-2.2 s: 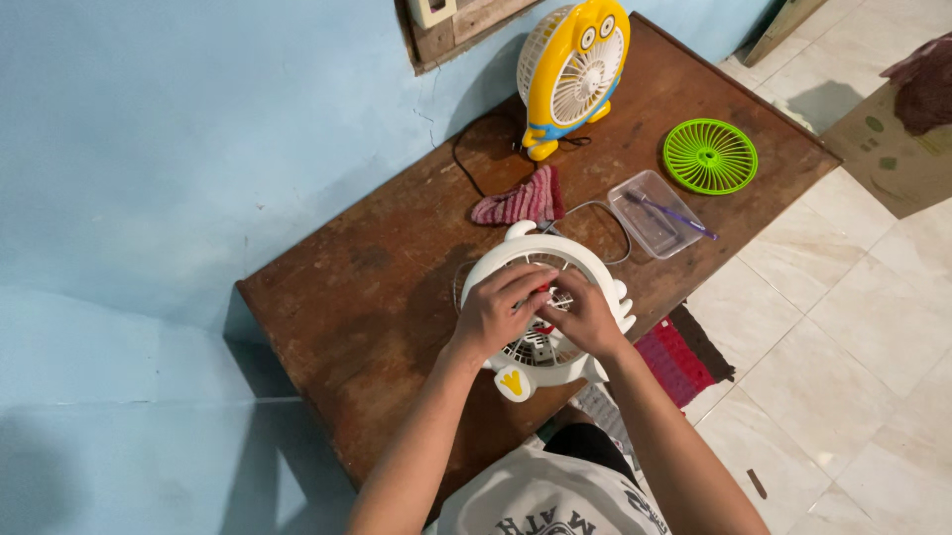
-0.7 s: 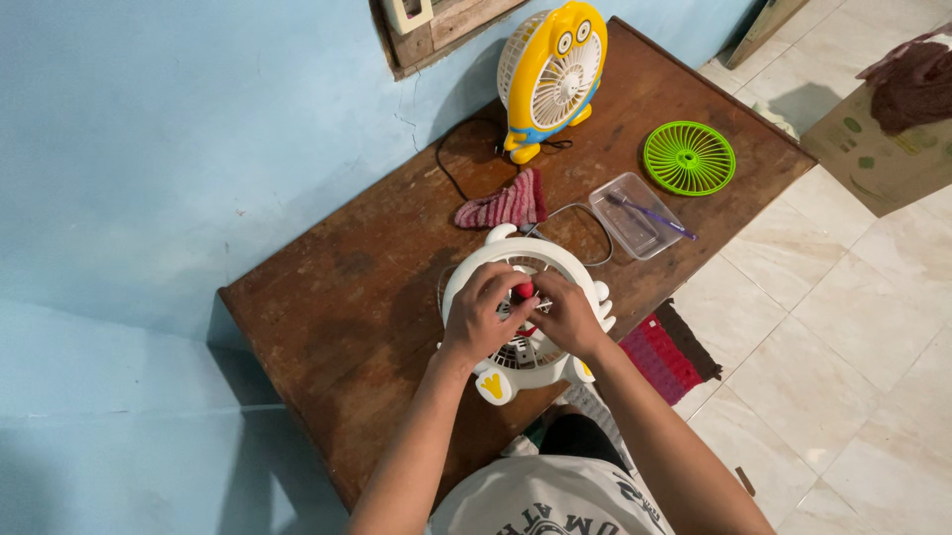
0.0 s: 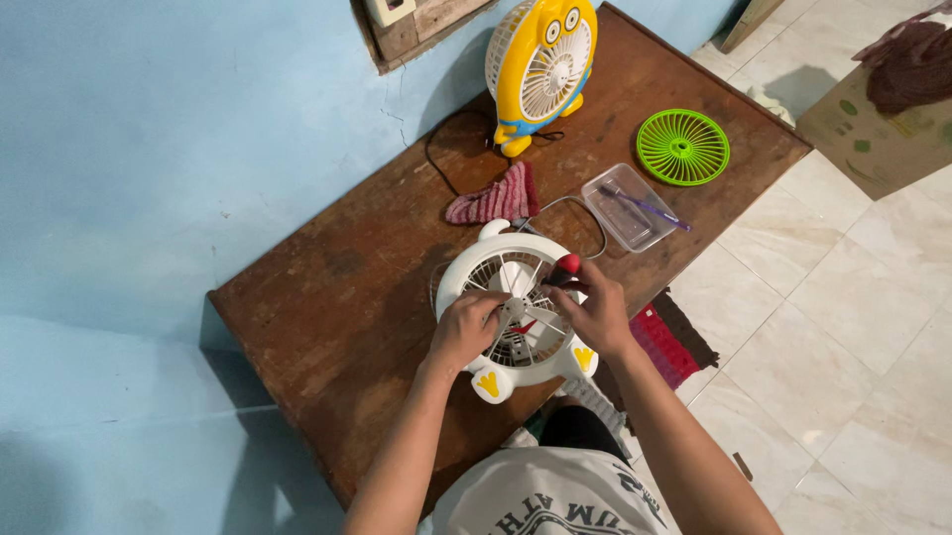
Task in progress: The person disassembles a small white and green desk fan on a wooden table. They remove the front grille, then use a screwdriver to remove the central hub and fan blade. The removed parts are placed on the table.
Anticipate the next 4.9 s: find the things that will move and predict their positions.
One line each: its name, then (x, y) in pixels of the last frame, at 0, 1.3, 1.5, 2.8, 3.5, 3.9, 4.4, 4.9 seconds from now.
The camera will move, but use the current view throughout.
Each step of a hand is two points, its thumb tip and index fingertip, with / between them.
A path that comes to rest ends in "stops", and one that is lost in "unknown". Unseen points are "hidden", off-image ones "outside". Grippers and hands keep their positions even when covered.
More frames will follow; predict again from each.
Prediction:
red and black screwdriver: (561, 273) (561, 279) (561, 277) (536, 287) (524, 295) stops
left hand: (495, 312)/(505, 296) (506, 313)/(507, 305) (506, 314)/(503, 305) (527, 296)/(532, 270) (535, 299)/(525, 284) (540, 304)/(527, 283) stops
right hand: (548, 290)/(557, 267) (550, 299)/(550, 275) (546, 294)/(551, 272) (529, 308)/(530, 276) (524, 314)/(520, 286) stops

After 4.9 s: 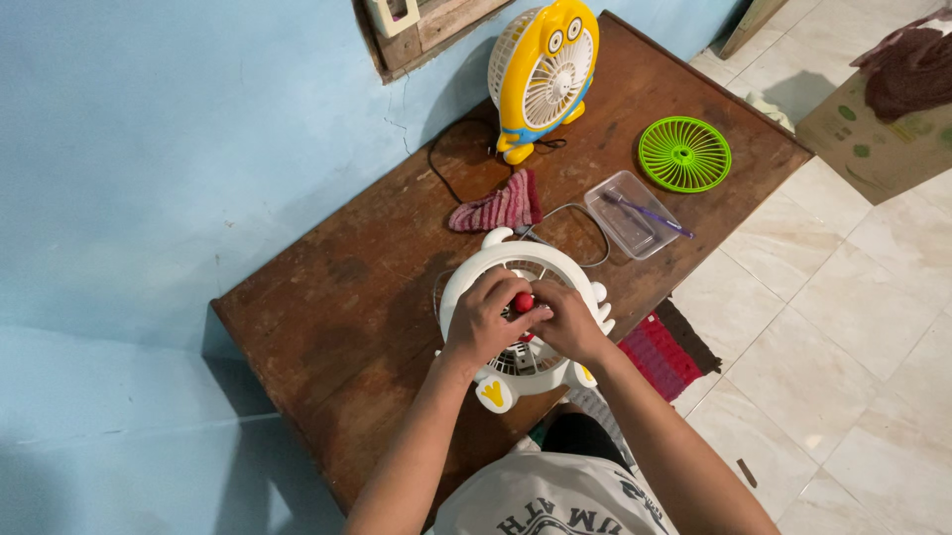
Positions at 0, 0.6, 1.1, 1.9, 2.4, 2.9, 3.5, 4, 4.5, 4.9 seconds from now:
red and black screwdriver: (522, 303) (574, 276) (556, 301) (617, 286) (665, 243) (660, 213) (641, 212) (645, 209) stops
small white plastic hub piece: hidden (513, 317) (519, 314) (570, 265) (621, 227) (615, 216) (611, 225) (617, 227) stops
left hand: (545, 312)/(530, 288) (509, 315)/(510, 298) (519, 323)/(519, 305) (569, 273)/(572, 253) (623, 231)/(617, 221) (614, 222)/(606, 219) (612, 229)/(607, 223) (612, 232)/(609, 226) (611, 233)/(609, 226) (615, 230)/(605, 215)
right hand: (526, 323)/(519, 294) (564, 293)/(560, 269) (564, 317)/(565, 295) (616, 303)/(617, 286) (664, 255)/(666, 249) (648, 226)/(646, 223) (635, 227)/(628, 221) (635, 220)/(631, 217) stops

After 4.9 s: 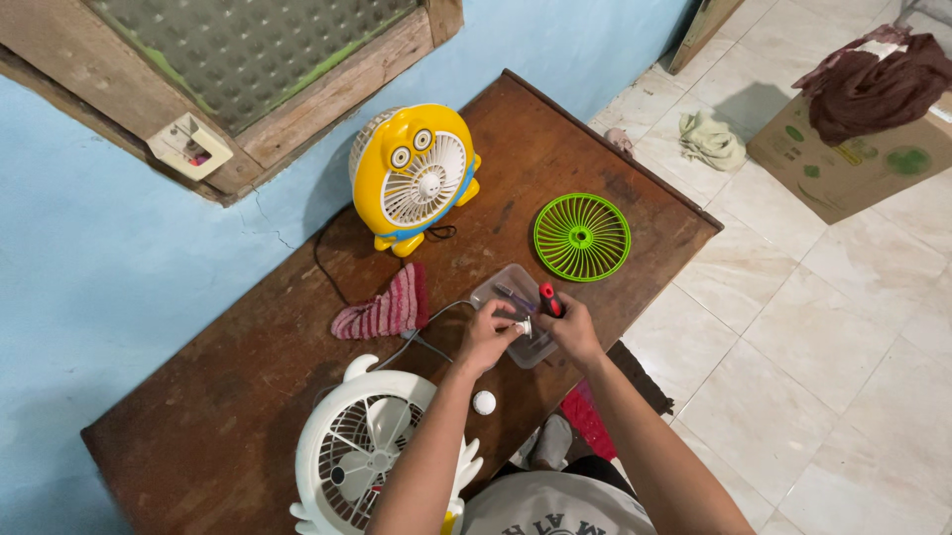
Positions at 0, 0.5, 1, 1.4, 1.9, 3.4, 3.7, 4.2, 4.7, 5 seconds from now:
left hand: (521, 330)/(511, 312) (519, 333)/(511, 321) (514, 327)/(518, 324) (515, 319)/(519, 318) (519, 317)/(522, 320) (504, 312)/(507, 309) (512, 315)/(509, 313) (519, 319)/(513, 305) stops

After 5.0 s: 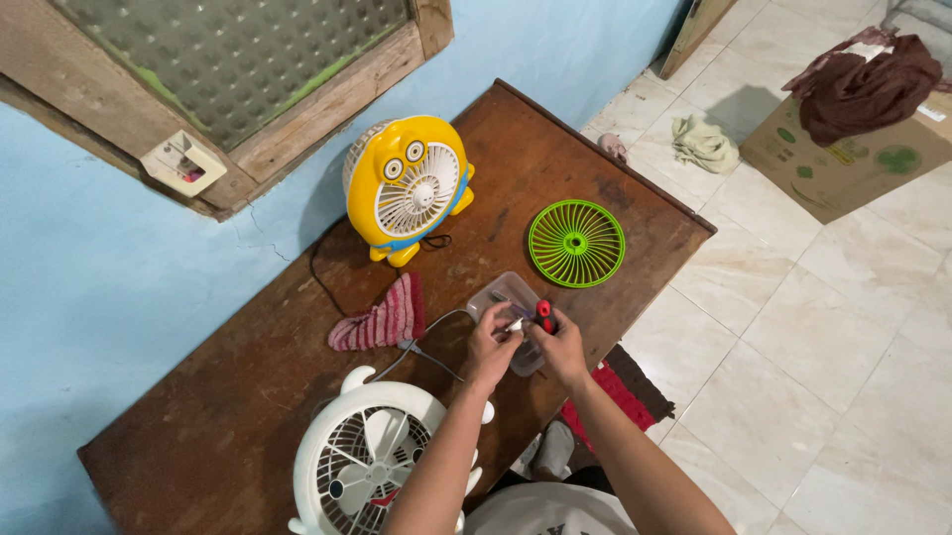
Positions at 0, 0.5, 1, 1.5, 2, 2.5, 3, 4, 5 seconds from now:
red and black screwdriver: (546, 318) (569, 313) (549, 313) (545, 308) (552, 320) (577, 329) (563, 317) (478, 439) (455, 417)
left hand: (520, 334)/(514, 311) (515, 327)/(513, 305) (523, 327)/(521, 310) (525, 333)/(521, 310) (517, 326)/(512, 312) (520, 333)/(515, 316) (483, 365)/(482, 356) (377, 512)/(367, 484) (428, 467)/(377, 426)
right hand: (529, 323)/(533, 321) (561, 307)/(558, 319) (530, 322)/(528, 317) (532, 321)/(534, 324) (541, 331)/(549, 335) (560, 324)/(561, 342) (564, 306)/(551, 315) (452, 443)/(469, 430) (421, 422)/(441, 417)

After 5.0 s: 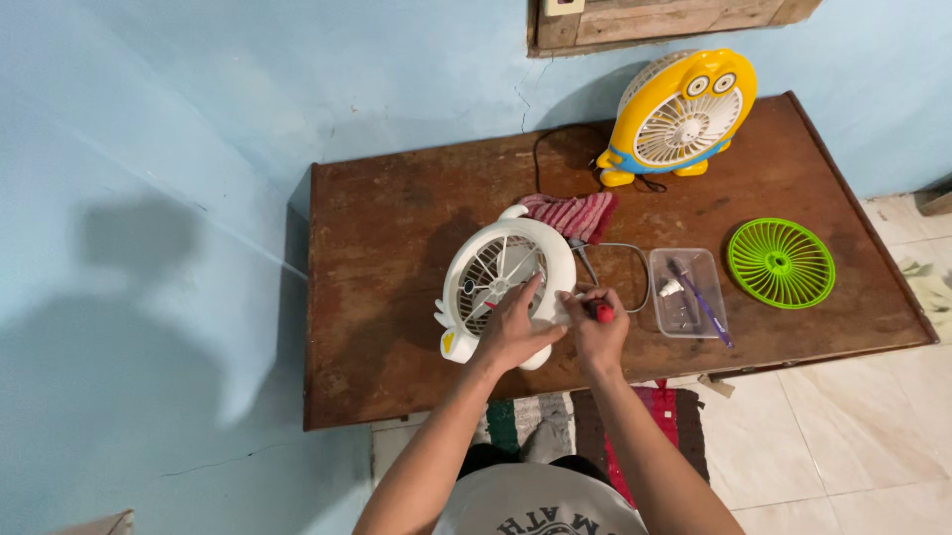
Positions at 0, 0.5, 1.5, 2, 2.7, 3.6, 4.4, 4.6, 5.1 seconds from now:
white duck-shaped desk fan: (509, 290) (509, 282) (433, 292) (474, 292) (503, 285) (513, 280) stops
red and black screwdriver: (597, 309) (560, 307) (522, 322) (558, 350) (581, 329) (578, 314) (582, 325) (583, 328) (586, 334)
left hand: (557, 328)/(536, 274) (530, 321)/(516, 258) (387, 321)/(379, 302) (432, 336)/(419, 320) (496, 344)/(496, 350) (552, 316)/(566, 303) (580, 338)/(599, 330) (587, 343)/(601, 334) (578, 340)/(595, 329)
right hand: (567, 295)/(585, 302) (530, 291)/(551, 292) (527, 308)/(518, 308) (575, 347)/(564, 347) (569, 327)/(591, 327) (565, 325)/(583, 317) (569, 344)/(587, 328) (568, 342)/(589, 326) (572, 349)/(582, 332)

